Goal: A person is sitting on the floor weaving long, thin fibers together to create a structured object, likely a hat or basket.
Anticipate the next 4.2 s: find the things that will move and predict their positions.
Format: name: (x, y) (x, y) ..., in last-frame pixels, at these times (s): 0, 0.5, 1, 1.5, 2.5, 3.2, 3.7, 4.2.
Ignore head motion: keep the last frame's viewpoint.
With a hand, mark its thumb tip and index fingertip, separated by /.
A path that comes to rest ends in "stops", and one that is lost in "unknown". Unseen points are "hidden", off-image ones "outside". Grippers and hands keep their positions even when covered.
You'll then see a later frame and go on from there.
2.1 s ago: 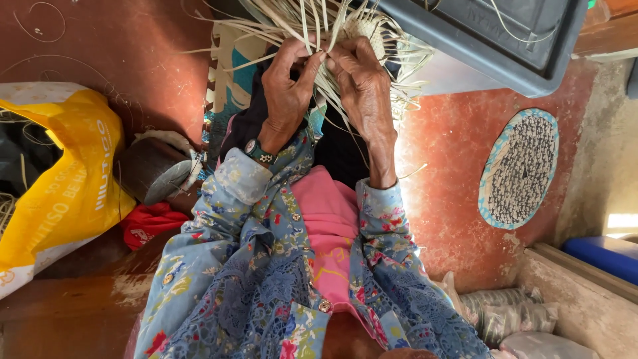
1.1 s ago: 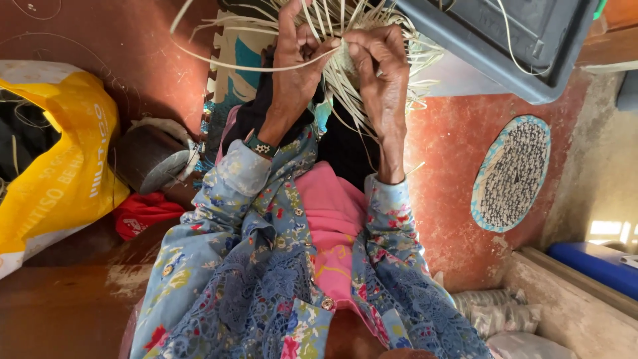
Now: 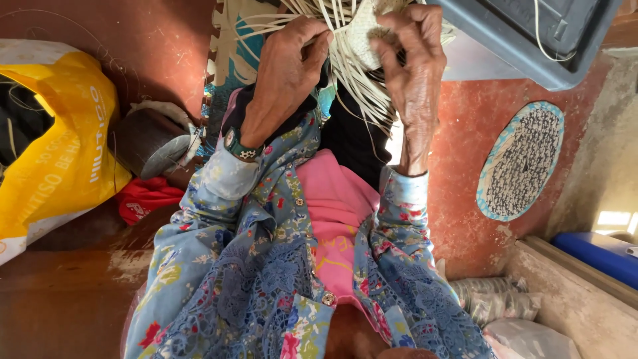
partly woven straw hat with loose fibers: (367, 34) (362, 41) (352, 37) (349, 43) (351, 34) (357, 39) (361, 32) (353, 40)
left hand: (330, 41)/(333, 33) (329, 36)/(323, 53) (330, 42)/(337, 39) (328, 40)/(334, 45) (328, 32)/(323, 29) (324, 38)/(329, 56) (337, 29)/(340, 36) (342, 34)/(337, 45)
right hand: (369, 36)/(375, 20) (348, 46)/(340, 35) (343, 38)/(332, 27) (334, 27)/(335, 24) (335, 25)/(334, 20) (344, 21)/(337, 30) (344, 45)/(344, 38) (350, 21)/(350, 16)

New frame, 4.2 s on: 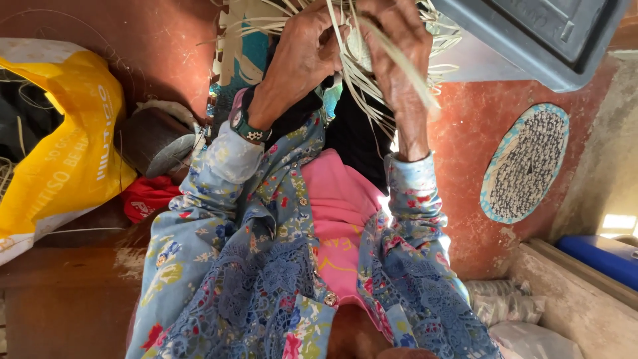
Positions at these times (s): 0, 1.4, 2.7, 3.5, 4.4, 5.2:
partly woven straw hat with loose fibers: (363, 36) (368, 34) outside outside outside outside
left hand: (352, 30)/(347, 41) (350, 24)/(345, 33) outside outside outside outside
right hand: (359, 17)/(360, 12) (369, 20)/(367, 12) (363, 7)/outside outside (384, 26)/outside outside

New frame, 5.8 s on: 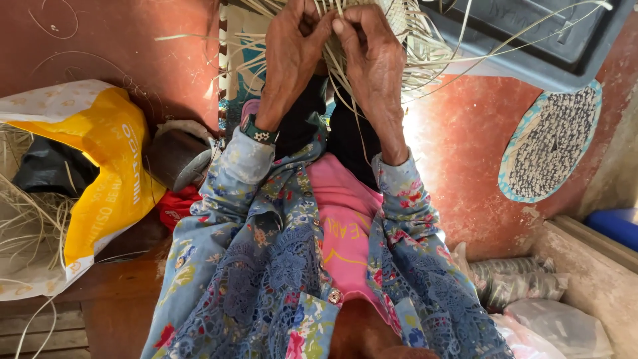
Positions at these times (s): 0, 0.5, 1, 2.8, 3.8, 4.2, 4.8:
partly woven straw hat with loose fibers: (371, 26) (364, 29) (360, 30) (345, 42) (335, 45) (336, 44) (341, 46)
left hand: (332, 12)/(312, 30) (330, 12)/(312, 29) (326, 18)/(311, 9) (311, 35)/(316, 42) (311, 36)/(312, 47) (313, 35)/(319, 38) (310, 34)/(313, 42)
right hand: (338, 22)/(344, 27) (345, 19)/(341, 21) (344, 20)/(341, 13) (392, 49)/outside (317, 28)/(320, 28) (322, 28)/(328, 24) (317, 23)/(319, 23)

